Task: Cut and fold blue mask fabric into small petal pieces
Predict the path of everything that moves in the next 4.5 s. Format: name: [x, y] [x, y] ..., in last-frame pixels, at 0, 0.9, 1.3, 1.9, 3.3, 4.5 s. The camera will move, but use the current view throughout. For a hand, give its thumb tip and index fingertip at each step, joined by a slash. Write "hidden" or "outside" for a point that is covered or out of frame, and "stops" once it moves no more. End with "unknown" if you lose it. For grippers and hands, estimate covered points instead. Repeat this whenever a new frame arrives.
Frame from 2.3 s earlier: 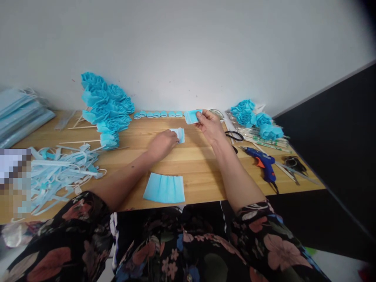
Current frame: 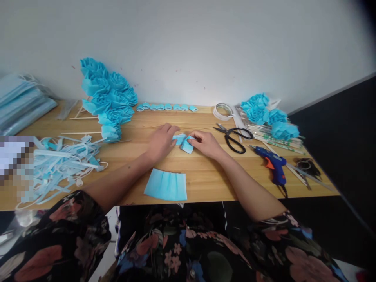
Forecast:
small folded blue fabric piece: [187, 146] [197, 142] [185, 142] [186, 143] [186, 139] [212, 141]
black-handled scissors: [233, 136] [233, 136] [233, 136] [233, 136] [229, 135] [216, 134]
left hand: [175, 138]/[178, 134] [176, 145]/[186, 149] [174, 145]/[183, 148] [173, 142]/[184, 144] [181, 155]/[186, 144] [204, 146]/[211, 139]
right hand: [189, 141]/[189, 142] [193, 136]/[189, 139] [180, 141]/[181, 135] [181, 137]/[180, 133] [231, 137]/[229, 131] [217, 137]/[216, 129]

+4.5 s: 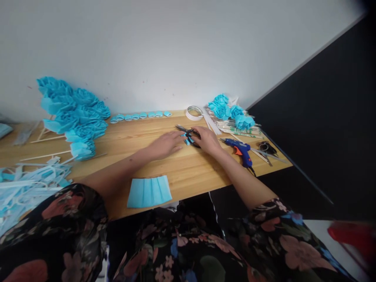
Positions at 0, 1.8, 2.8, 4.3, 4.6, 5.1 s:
small folded blue fabric piece: [187, 140] [180, 137] stops
large pleated blue mask fabric: [149, 192] [148, 177] [158, 141] [154, 144] [155, 142] [156, 138]
right hand: [192, 137]/[190, 130] [152, 173]/[158, 169] [161, 127]/[165, 129] [159, 137]/[163, 143] [158, 134]/[166, 142] [160, 130]/[167, 138]

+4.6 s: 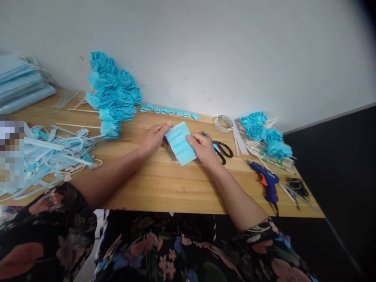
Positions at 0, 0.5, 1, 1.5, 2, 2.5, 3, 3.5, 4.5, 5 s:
large pleated blue mask fabric: [181, 143] [183, 140] [182, 145] [183, 148] [195, 145] [186, 144] [175, 133] [172, 139] [184, 136] [182, 138]
left hand: [175, 122]/[173, 137] [179, 131]/[175, 137] [179, 130]/[172, 141] [186, 144]/[182, 148] [190, 158]/[184, 160] [188, 141]/[187, 139] [172, 121]/[173, 121] [174, 123]/[171, 129] [186, 138]/[180, 139] [170, 122]/[167, 127]
right hand: [186, 136]/[190, 146] [190, 133]/[192, 143] [188, 135]/[195, 146] [192, 133]/[189, 139] [205, 126]/[201, 133] [194, 133]/[192, 138] [178, 145]/[183, 151] [193, 132]/[188, 142] [180, 140]/[181, 139] [201, 127]/[201, 139]

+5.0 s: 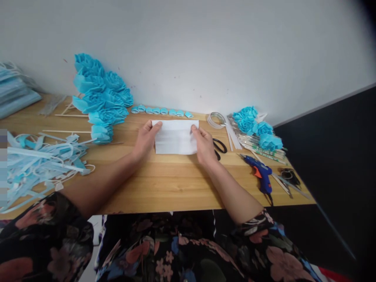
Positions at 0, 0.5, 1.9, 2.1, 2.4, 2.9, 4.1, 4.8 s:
large pleated blue mask fabric: [176, 137] [175, 138] [178, 129] [177, 131] [177, 136] [173, 135] [181, 135] [182, 137]
left hand: [163, 122]/[160, 127] [157, 119]/[155, 127] [169, 129]/[167, 125] [167, 128]/[165, 126] [165, 129]/[164, 130] [158, 116]/[164, 121] [173, 131]/[169, 131] [172, 130]/[169, 134]
right hand: [194, 125]/[195, 137] [191, 126]/[197, 138] [192, 127]/[192, 133] [192, 129]/[191, 129] [199, 123]/[191, 123] [187, 130]/[187, 137] [199, 125]/[199, 129] [198, 125]/[197, 128]

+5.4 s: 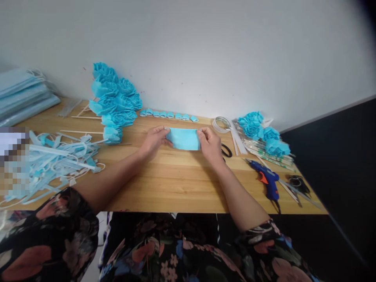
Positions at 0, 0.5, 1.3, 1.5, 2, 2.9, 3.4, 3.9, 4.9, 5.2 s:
large pleated blue mask fabric: [184, 139] [184, 155] [179, 144] [181, 142] [186, 139] [186, 138] [188, 139] [188, 140] [187, 147] [186, 152]
left hand: [174, 129]/[171, 135] [181, 142]/[179, 149] [171, 128]/[167, 136] [172, 128]/[166, 136] [176, 130]/[172, 137] [176, 131]/[172, 137] [175, 131]/[172, 137] [175, 132]/[173, 136] [182, 134]/[184, 128] [189, 146]/[184, 152]
right hand: [199, 130]/[199, 133] [184, 143]/[183, 147] [192, 140]/[190, 144] [194, 138]/[192, 142] [199, 130]/[198, 133] [201, 130]/[198, 132] [202, 131]/[199, 132] [202, 130]/[200, 132] [193, 138]/[188, 138] [190, 141]/[184, 141]

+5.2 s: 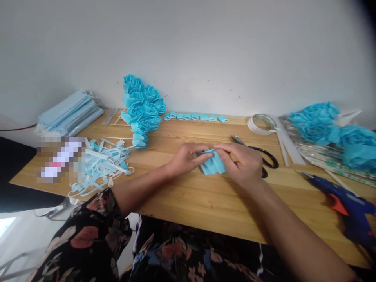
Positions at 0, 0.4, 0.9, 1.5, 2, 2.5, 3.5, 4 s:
large pleated blue mask fabric: [212, 162] [210, 160] [213, 159] [218, 151] [219, 146] [218, 145] [216, 146] [212, 159]
left hand: [216, 155]/[210, 161] [214, 151]/[207, 158] [217, 153]/[206, 160] [208, 144]/[202, 150] [202, 139]/[197, 144] [202, 138]/[196, 141] [200, 136]/[196, 143] [207, 142]/[202, 148]
right hand: [218, 150]/[210, 150] [213, 152]/[212, 142] [225, 144]/[224, 151] [235, 140]/[233, 147] [241, 136]/[238, 139] [239, 136]/[236, 140] [235, 136]/[232, 137] [222, 142]/[218, 140]

